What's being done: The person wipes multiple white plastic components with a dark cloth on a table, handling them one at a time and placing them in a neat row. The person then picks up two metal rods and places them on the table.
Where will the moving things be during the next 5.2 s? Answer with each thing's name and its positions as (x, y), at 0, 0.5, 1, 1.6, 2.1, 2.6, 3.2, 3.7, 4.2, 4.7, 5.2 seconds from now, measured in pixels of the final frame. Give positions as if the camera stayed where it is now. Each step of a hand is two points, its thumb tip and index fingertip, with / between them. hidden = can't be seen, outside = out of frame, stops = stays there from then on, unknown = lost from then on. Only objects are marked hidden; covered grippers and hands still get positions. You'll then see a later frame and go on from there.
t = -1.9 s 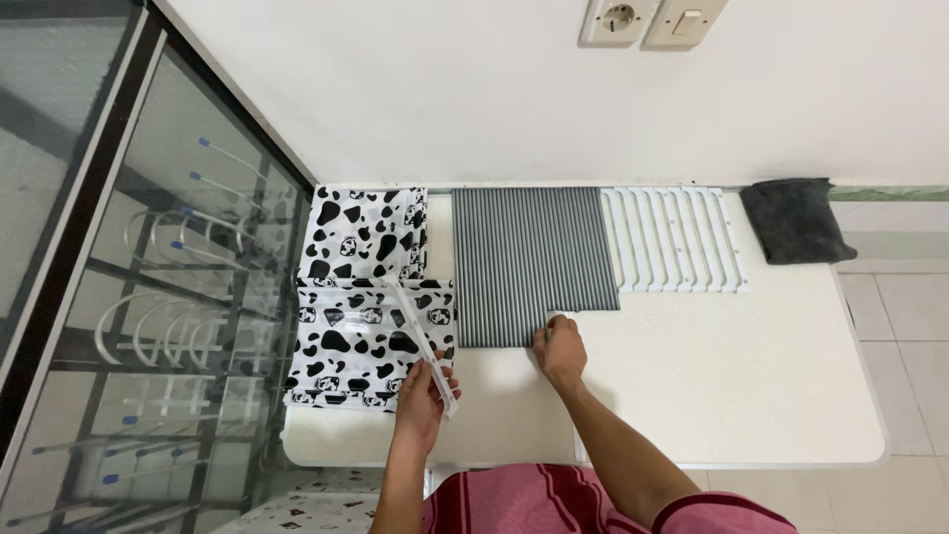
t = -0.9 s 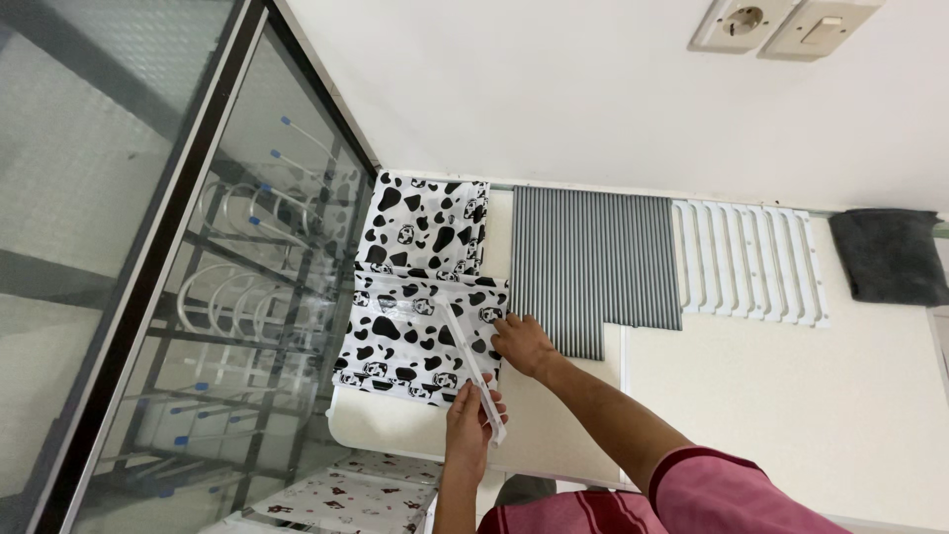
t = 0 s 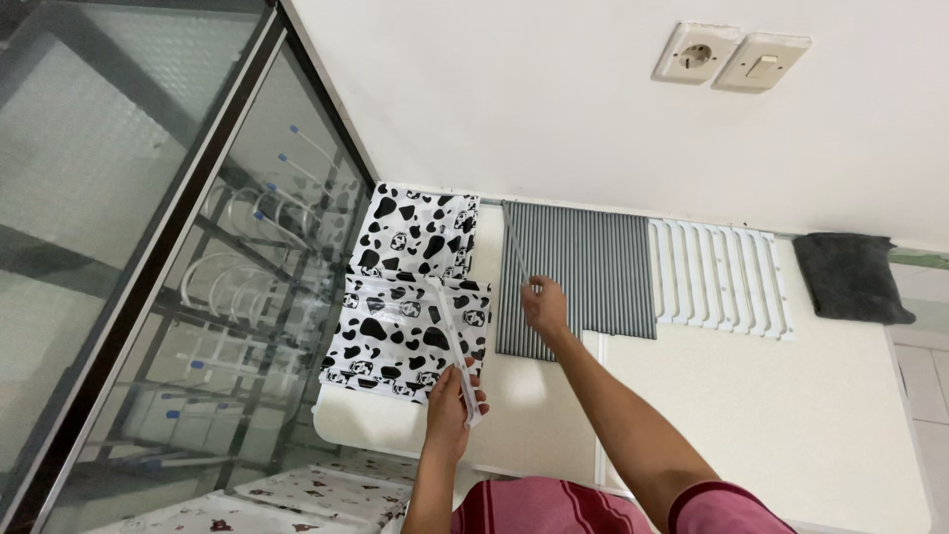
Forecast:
white plastic bracket: (454, 349) (486, 308) (532, 280) (576, 303) (563, 388) (501, 358) (437, 359) (441, 352) (433, 354) (432, 355) (470, 320)
gray metal rod: (522, 255) (563, 294) (631, 355) (669, 377) (660, 353) (590, 322) (515, 268) (536, 284) (532, 287) (525, 278) (562, 255)
gray metal rod: hidden (501, 276) (501, 276) (501, 276) (501, 276) (501, 276) (501, 276) (501, 276) (498, 271) (504, 264) (590, 290)
left hand: (454, 370)/(473, 363) (480, 326)/(496, 326) (526, 309)/(532, 297) (563, 350)/(558, 330) (538, 360)/(557, 337) (502, 362)/(506, 346) (434, 356)/(438, 343) (440, 353)/(445, 340) (434, 361)/(438, 346) (430, 353)/(433, 338) (469, 323)/(471, 309)
right hand: (524, 288)/(528, 282) (626, 374)/(614, 363) (735, 415)/(713, 400) (802, 437)/(778, 419) (785, 377)/(769, 361) (701, 336)/(692, 318) (523, 350)/(521, 344) (492, 333)/(499, 332) (486, 329)/(496, 330) (500, 319)/(507, 331) (664, 347)/(655, 339)

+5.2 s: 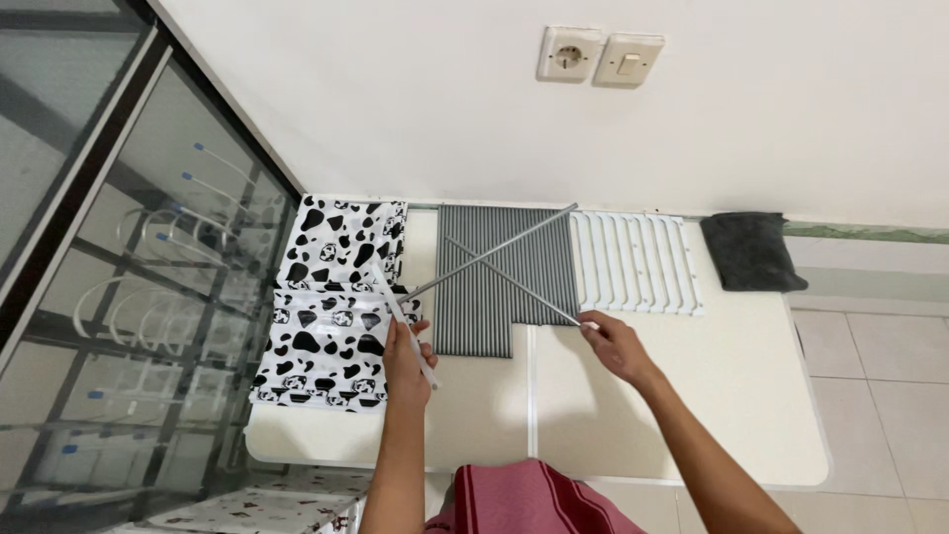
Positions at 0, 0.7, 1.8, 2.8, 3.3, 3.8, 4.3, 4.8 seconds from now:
white plastic bracket: (402, 322) (468, 317) (491, 361) (501, 368) (508, 368) (540, 370) (537, 375) (556, 381)
gray metal rod: (489, 252) (574, 248) (607, 304) (612, 341) (617, 348) (648, 350) (650, 337) (679, 337)
gray metal rod: (513, 282) (580, 334) (598, 360) (609, 388) (639, 393) (676, 398) (672, 383) (716, 386)
left hand: (400, 324)/(403, 311) (460, 318)/(466, 301) (483, 363)/(488, 346) (498, 371)/(507, 381) (496, 369)/(514, 388) (532, 372)/(548, 395) (528, 374)/(543, 397) (554, 382)/(568, 406)
right hand: (584, 329)/(577, 323) (672, 333)/(668, 332) (686, 348)/(684, 351) (653, 388)/(666, 389) (634, 396)/(650, 400) (599, 404)/(620, 404) (619, 380)/(623, 361) (575, 366)/(583, 361)

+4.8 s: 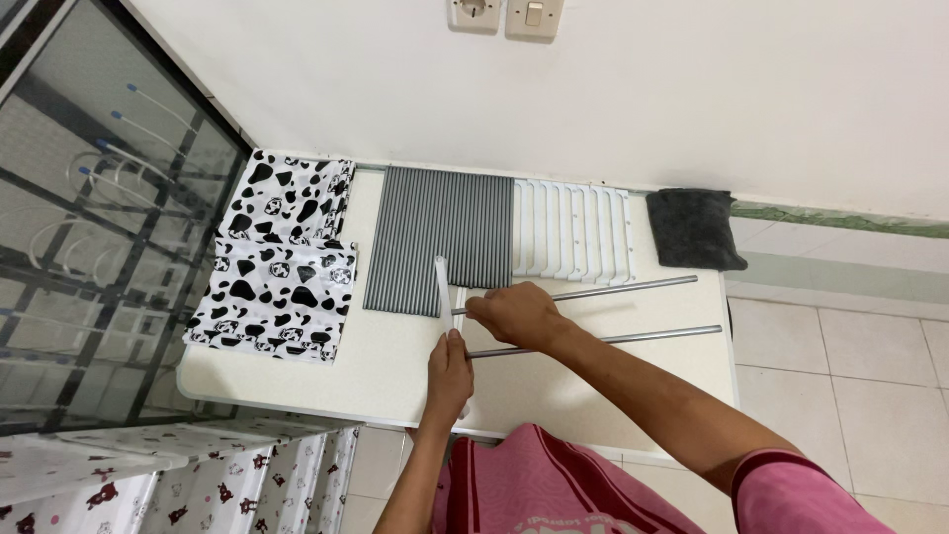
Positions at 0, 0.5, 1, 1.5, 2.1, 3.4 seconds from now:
white plastic bracket: (448, 329) (448, 343) (458, 349) stops
gray metal rod: (575, 295) (563, 301) (550, 337) (548, 339) (549, 329) (549, 329)
gray metal rod: (596, 341) (581, 342) (558, 370) (551, 371) (543, 362) (527, 350)
left hand: (454, 333)/(465, 357) (451, 346)/(464, 367) (460, 352)/(468, 368) (461, 364)/(454, 355) (409, 357)/(404, 350) (308, 327)/(308, 337)
right hand: (472, 317)/(483, 315) (469, 334)/(463, 304) (520, 381)/(507, 371) (514, 376)/(499, 365) (506, 365)/(500, 350) (453, 338)/(455, 323)

